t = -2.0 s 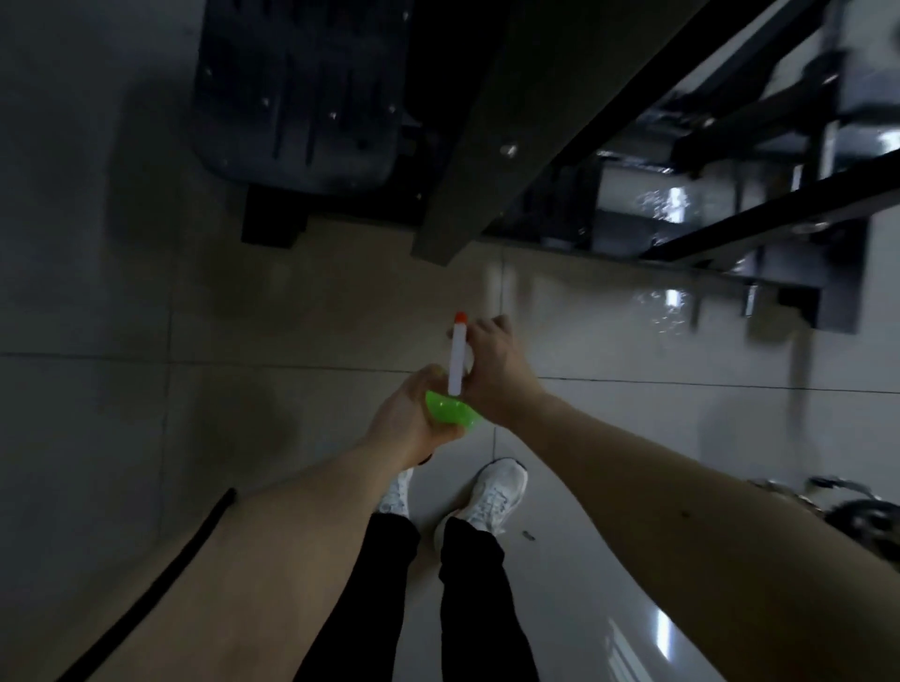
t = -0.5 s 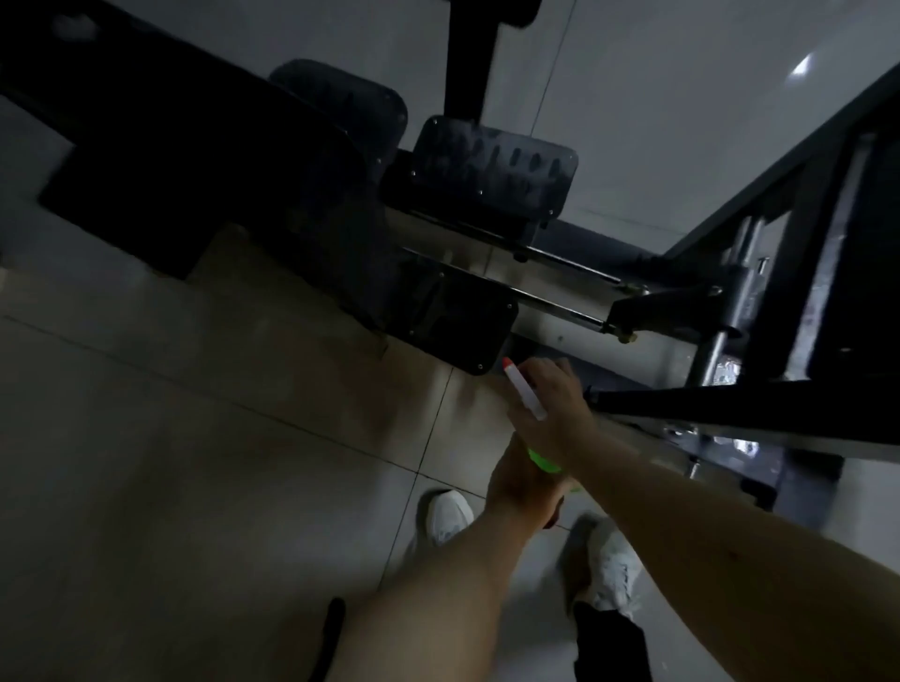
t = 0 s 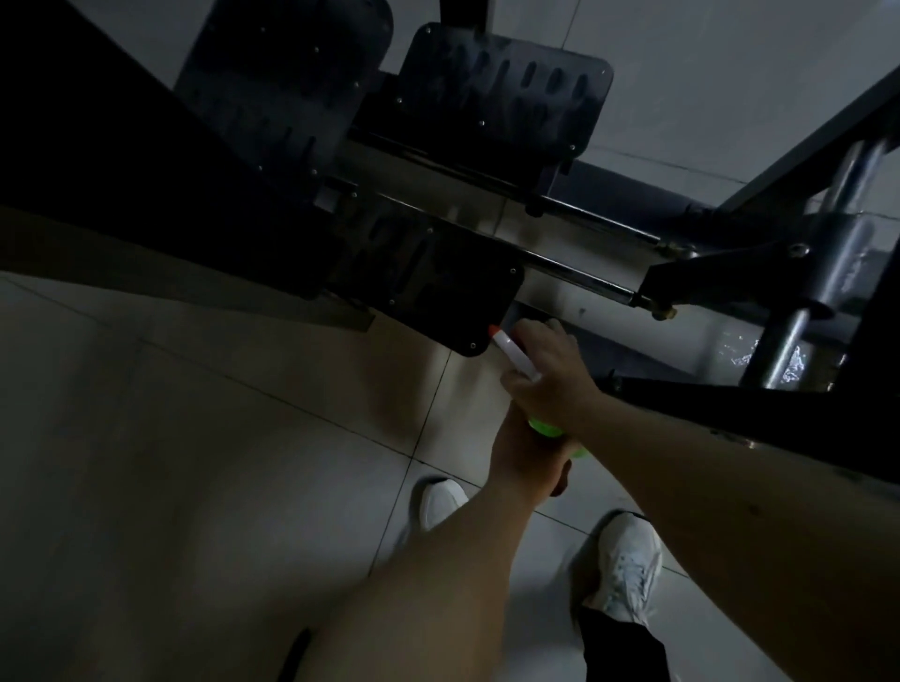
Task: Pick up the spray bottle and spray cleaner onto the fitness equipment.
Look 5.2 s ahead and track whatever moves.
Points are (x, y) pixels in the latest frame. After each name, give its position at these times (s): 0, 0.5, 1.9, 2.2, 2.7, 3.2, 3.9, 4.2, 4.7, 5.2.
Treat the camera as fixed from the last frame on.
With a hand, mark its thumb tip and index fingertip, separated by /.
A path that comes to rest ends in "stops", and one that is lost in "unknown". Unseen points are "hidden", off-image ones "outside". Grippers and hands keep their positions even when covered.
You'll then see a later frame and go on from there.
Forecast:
green spray bottle: (541, 413) (538, 413) (527, 508) (532, 525) (538, 523) (536, 511) (550, 527) (571, 552) (604, 613) (589, 627)
dark red cloth: (561, 482) (563, 481) hidden (501, 584) (504, 583) (507, 576) (522, 573) hidden hidden hidden
left hand: (572, 432)/(558, 405) (583, 447)/(551, 412) (528, 555)/(533, 500) (535, 565)/(532, 515) (540, 568)/(536, 515) (555, 565)/(545, 504) (569, 578)/(558, 522) (589, 607)/(575, 538) (618, 642)/(617, 584) (595, 678)/(592, 583)
right hand: (506, 373)/(510, 351) (496, 370)/(497, 354) (497, 475)/(535, 454) (497, 488)/(534, 470) (512, 490)/(549, 459) (511, 475)/(549, 459) (550, 494)/(567, 501) (572, 518)/(588, 530) (587, 572)/(622, 551) (593, 583)/(627, 580)

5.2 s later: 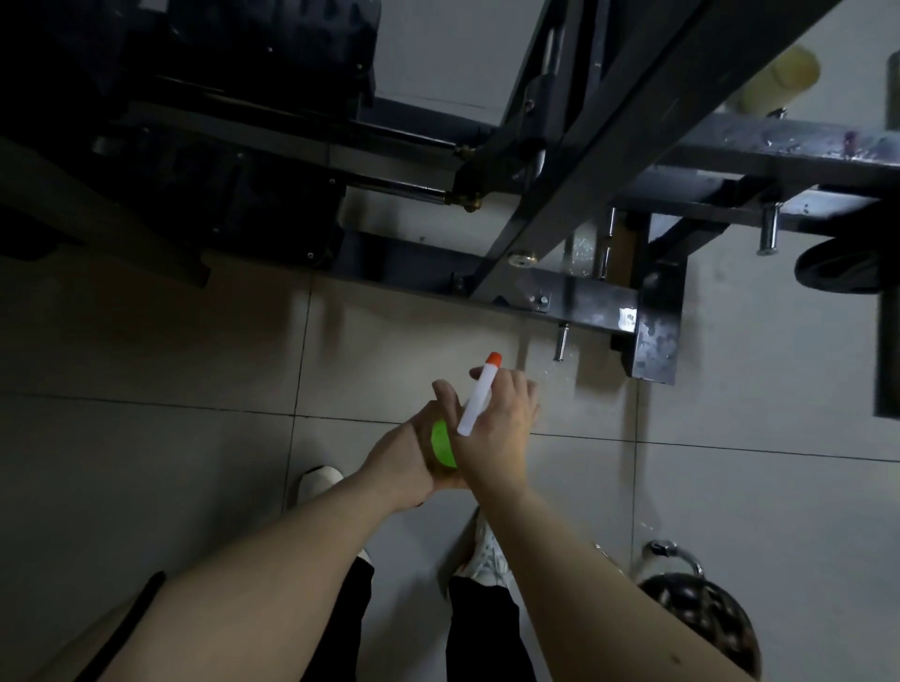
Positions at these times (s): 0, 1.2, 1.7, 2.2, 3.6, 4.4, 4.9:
green spray bottle: (450, 433) (437, 401) (439, 385) (533, 453) hidden hidden hidden
dark red cloth: hidden (405, 503) (388, 512) outside hidden hidden hidden
left hand: (464, 472)/(451, 409) (445, 360)/(475, 377) (440, 324)/(472, 355) outside/(559, 341) unknown
right hand: (437, 383)/(470, 385) (435, 320)/(474, 301) (442, 247)/(494, 277) unknown

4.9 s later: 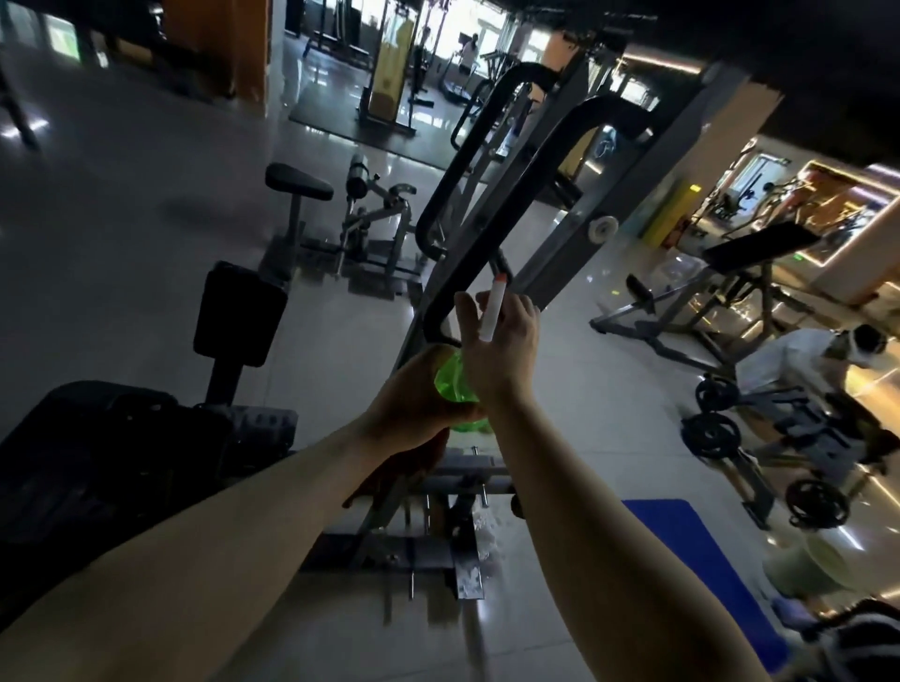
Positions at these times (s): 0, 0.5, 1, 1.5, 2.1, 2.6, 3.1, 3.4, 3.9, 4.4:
green spray bottle: (461, 375) (520, 358) (478, 472) (483, 525) (576, 489) (560, 457) (541, 423) (564, 412) (590, 382) (594, 370)
dark red cloth: (404, 468) (458, 439) (418, 539) (431, 587) (546, 543) (541, 509) (526, 471) (573, 461) (598, 436) (592, 428)
left hand: (488, 412)/(470, 362) (539, 405)/(522, 340) (500, 507)/(484, 454) (507, 560)/(477, 500) (582, 510)/(557, 478) (581, 471)/(542, 435) (555, 436)/(525, 413) (580, 419)/(539, 399) (599, 396)/(562, 376) (597, 385)/(561, 361)
right hand: (463, 297)/(479, 313) (550, 282)/(553, 307) (493, 400)/(495, 421) (476, 473)/(486, 483) (554, 444)/(560, 453) (539, 426)/(529, 417) (512, 395)/(518, 394) (536, 387)/(546, 387) (582, 341)/(584, 349) (602, 327)/(590, 330)

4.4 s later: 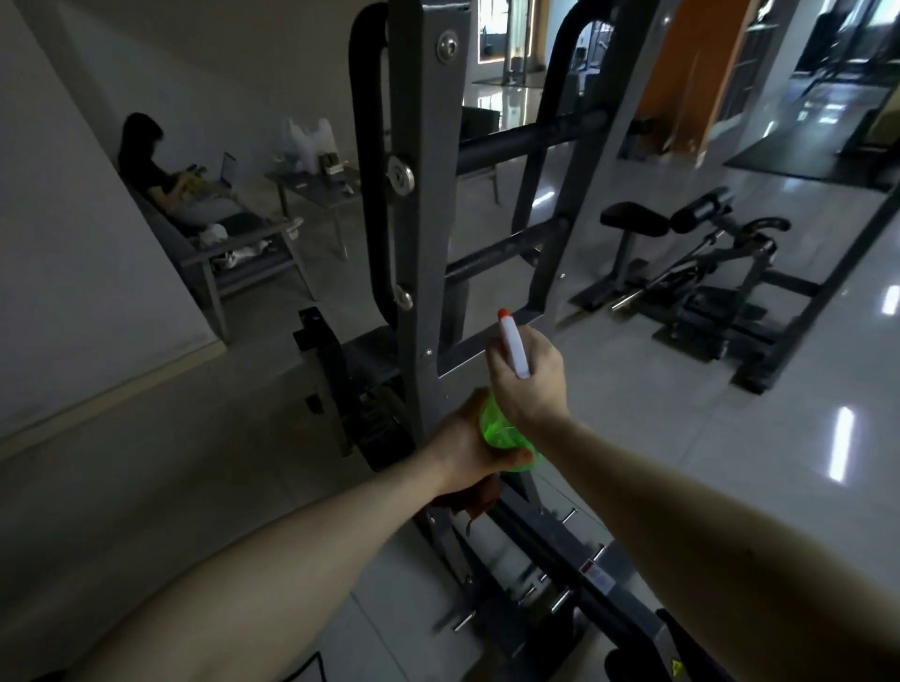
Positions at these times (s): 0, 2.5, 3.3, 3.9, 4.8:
green spray bottle: (506, 419) (468, 627) outside outside outside
dark red cloth: (474, 498) hidden outside outside outside
left hand: (526, 454)/(506, 397) (476, 665)/(483, 642) outside outside outside
right hand: (489, 343)/(495, 350) (459, 585)/(479, 585) (513, 655)/(535, 670) (516, 669)/outside outside

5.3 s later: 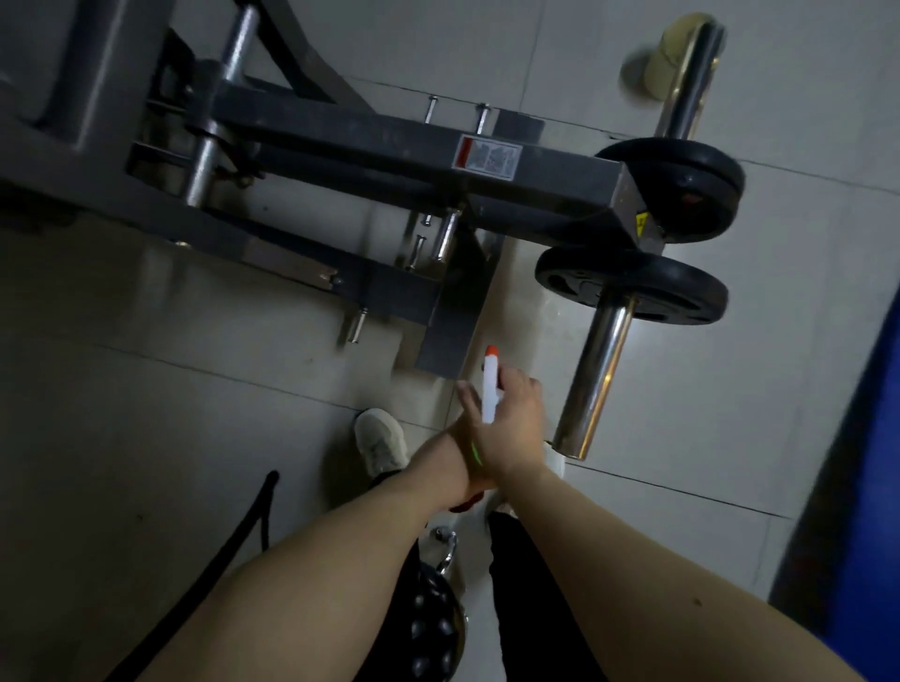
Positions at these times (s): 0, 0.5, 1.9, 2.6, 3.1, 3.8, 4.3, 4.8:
green spray bottle: (482, 433) (425, 426) (406, 432) (439, 444) (461, 439) (453, 443) (454, 432) (442, 437)
dark red cloth: (468, 502) (409, 478) (393, 487) (411, 490) hidden hidden hidden hidden
left hand: (496, 479)/(493, 432) (428, 420)/(440, 404) (435, 451)/(423, 416) (444, 459)/(440, 427) (470, 457)/(467, 426) (468, 462)/(465, 430) (445, 445)/(456, 424) (439, 478)/(461, 424)
right hand: (461, 383)/(484, 376) (406, 389)/(415, 372) (382, 399)/(398, 389) (426, 401)/(429, 400) (459, 411)/(463, 414) (448, 419)/(456, 415) (459, 410)/(478, 402) (444, 411)/(483, 407)

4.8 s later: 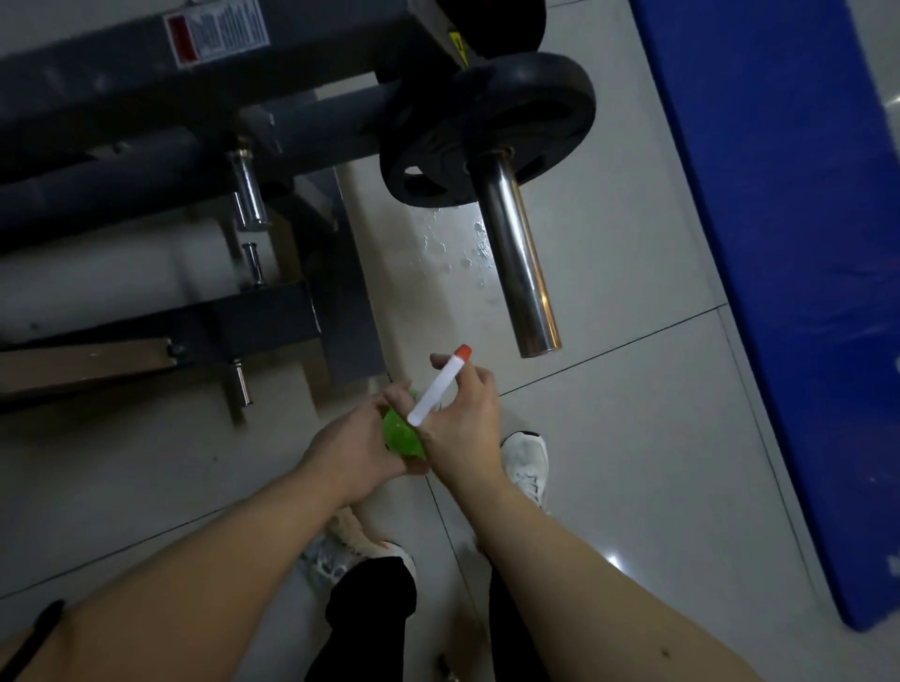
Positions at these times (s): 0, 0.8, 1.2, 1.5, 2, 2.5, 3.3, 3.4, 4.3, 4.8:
green spray bottle: (408, 425) (406, 401) (406, 393) (400, 376) (397, 323) (354, 298) (397, 445) (398, 444) hidden hidden
left hand: (434, 471)/(420, 399) (436, 432)/(421, 376) (436, 421)/(425, 375) (420, 361)/(426, 352) (415, 322)/(419, 294) (381, 300)/(385, 287) (428, 480)/(409, 422) (428, 485)/(411, 432) unknown
right hand: (389, 392)/(431, 362) (393, 389)/(440, 341) (397, 376)/(428, 344) (398, 354)/(417, 328) (386, 299)/(416, 259) (336, 259)/(357, 228) (390, 421)/(417, 411) (392, 421)/(429, 394) unknown

